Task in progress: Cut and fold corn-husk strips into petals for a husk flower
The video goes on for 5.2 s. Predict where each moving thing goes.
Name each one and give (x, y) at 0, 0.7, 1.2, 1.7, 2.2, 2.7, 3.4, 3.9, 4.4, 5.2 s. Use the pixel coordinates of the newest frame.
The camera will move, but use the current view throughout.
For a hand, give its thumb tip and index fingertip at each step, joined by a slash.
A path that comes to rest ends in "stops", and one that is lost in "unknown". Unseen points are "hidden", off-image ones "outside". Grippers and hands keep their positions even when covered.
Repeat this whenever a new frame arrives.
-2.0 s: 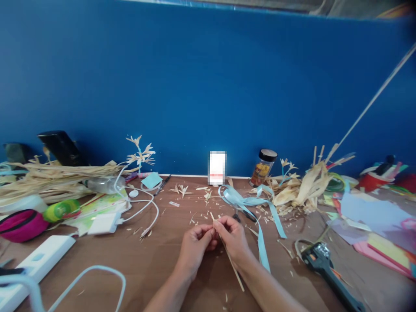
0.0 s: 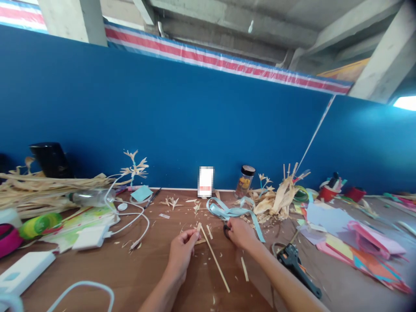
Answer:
black-handled scissors: (227, 226) (221, 222) (221, 221) (224, 221) (219, 226) (212, 237) (206, 242) (206, 241) (207, 241) (222, 228)
small corn-husk piece: (198, 228) (198, 227) (198, 228) (197, 227) (198, 227) (196, 225) (197, 225) (199, 226) (199, 225) (211, 239)
left hand: (200, 231)/(200, 232) (198, 231)/(199, 232) (199, 231)/(199, 232) (197, 230)/(199, 233) (197, 230)/(199, 233) (196, 228)/(197, 232) (198, 230)/(198, 231) (200, 232)/(199, 232) (199, 231)/(199, 231) (213, 241)/(215, 244)
right hand: (229, 231)/(228, 229) (225, 227)/(224, 229) (222, 227)/(221, 227) (220, 229)/(222, 225) (224, 233)/(218, 219) (212, 248)/(211, 233) (206, 256)/(205, 247) (205, 256)/(205, 250) (205, 253)/(204, 247) (213, 237)/(217, 226)

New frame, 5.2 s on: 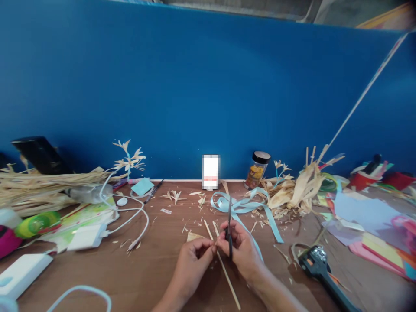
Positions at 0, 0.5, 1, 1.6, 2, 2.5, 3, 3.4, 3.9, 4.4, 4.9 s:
black-handled scissors: (229, 230) (228, 231) (211, 245) stops
small corn-husk piece: (215, 244) (215, 244) (199, 228) (200, 228) (199, 229) stops
left hand: (218, 247)/(221, 248) (217, 246)/(220, 252) (200, 233)/(202, 235) stops
right hand: (218, 242)/(223, 227) (216, 242)/(221, 229) (209, 264)/(211, 250) (208, 265)/(213, 255) (209, 264)/(210, 256) (208, 263)/(209, 255) (208, 263)/(207, 257) (207, 263)/(208, 259) (206, 262)/(206, 253) (207, 263)/(207, 256) (207, 260)/(208, 257)

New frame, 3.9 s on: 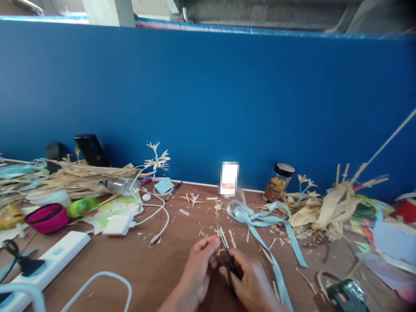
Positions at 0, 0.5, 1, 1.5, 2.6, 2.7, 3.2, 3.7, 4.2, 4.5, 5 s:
black-handled scissors: (228, 254) (227, 254) (228, 254) (241, 246) (242, 253) (244, 247) (251, 242) (252, 243) (250, 244) (244, 245) (229, 262)
small corn-husk piece: (219, 236) (220, 237) (219, 238) (225, 242) (233, 262) (232, 257) (228, 249) (229, 248) (226, 246) (213, 234) (206, 230)
left hand: (220, 240)/(221, 240) (220, 240)/(221, 242) (219, 240)/(221, 242) (225, 243)/(226, 248) (238, 265)/(233, 270) (236, 258)/(232, 265) (236, 253)/(238, 256) (235, 253)/(238, 253) (233, 251)/(234, 255) (219, 237)/(219, 241) (211, 232)/(211, 235)
right hand: (224, 270)/(223, 261) (225, 271)/(224, 264) (225, 268)/(225, 265) (233, 254)/(233, 243) (236, 262)/(234, 249) (236, 258)/(237, 244) (238, 249)/(244, 239) (239, 248)/(245, 240) (235, 252)/(243, 240) (233, 255)/(237, 243) (227, 270)/(222, 270)

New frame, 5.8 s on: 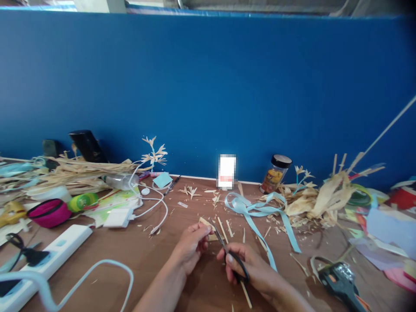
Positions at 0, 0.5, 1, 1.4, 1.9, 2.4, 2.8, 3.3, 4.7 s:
black-handled scissors: (226, 249) (226, 248) (227, 248) (227, 248) (227, 248) (227, 248) (226, 248) (226, 248) (245, 233)
small corn-husk piece: (206, 223) (206, 223) (206, 223) (206, 223) (207, 224) (206, 224) (206, 223) (206, 223) (231, 243)
left hand: (211, 226)/(209, 230) (212, 227)/(210, 231) (213, 228)/(210, 232) (213, 229)/(210, 232) (213, 229)/(210, 232) (213, 228)/(209, 232) (213, 228)/(209, 232) (212, 228)/(209, 232) (236, 251)/(232, 247)
right hand: (225, 257)/(220, 260) (227, 255)/(219, 259) (227, 256)/(220, 261) (228, 257)/(221, 262) (226, 257)/(220, 261) (225, 257)/(221, 261) (224, 257)/(222, 263) (223, 257)/(222, 261) (232, 242)/(237, 230)

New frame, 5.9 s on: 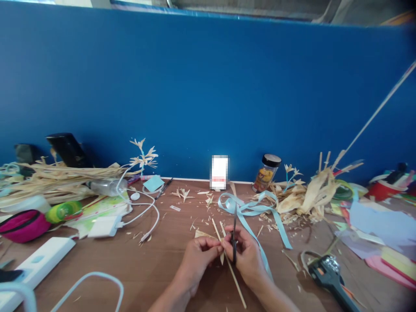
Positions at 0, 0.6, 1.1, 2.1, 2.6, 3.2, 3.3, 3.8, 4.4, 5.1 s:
black-handled scissors: (234, 235) (229, 242) (220, 250) (219, 252) (219, 253) (230, 235) (231, 237) (227, 258) (241, 231) (238, 232)
small corn-husk piece: (222, 255) (215, 241) (211, 239) (210, 240) (210, 240) (214, 253) (216, 261) (216, 277) (221, 237) (218, 236)
left hand: (224, 245)/(222, 247) (215, 235)/(215, 237) (211, 233)/(210, 234) (210, 234)/(208, 234) (210, 233)/(208, 233) (217, 245)/(214, 247) (220, 252)/(216, 254) (218, 277)/(217, 276) (226, 247)/(226, 238) (222, 241)/(225, 246)
right hand: (223, 243)/(226, 230) (221, 248)/(220, 234) (217, 263)/(214, 259) (212, 263)/(211, 261) (212, 262)/(212, 263) (221, 250)/(221, 236) (222, 253)/(222, 237) (228, 272)/(220, 265) (229, 238)/(232, 228) (225, 242)/(231, 229)

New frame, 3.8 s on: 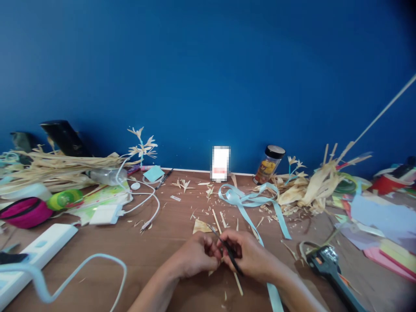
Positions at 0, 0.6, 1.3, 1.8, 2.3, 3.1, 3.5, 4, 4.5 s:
black-handled scissors: (227, 247) (241, 222) (238, 223) (233, 222) (218, 245) stops
small corn-husk piece: (215, 264) (220, 227) (218, 226) (211, 222) (198, 214) stops
left hand: (217, 265)/(217, 263) (226, 236)/(225, 228) (222, 230)/(225, 235) (215, 224)/(214, 230) (203, 216)/(203, 219) (205, 219)/(204, 222) stops
right hand: (227, 260)/(219, 253) (229, 228)/(233, 219) (225, 232)/(231, 219) (224, 231)/(224, 221) (213, 256)/(209, 249) (217, 249)/(213, 250) stops

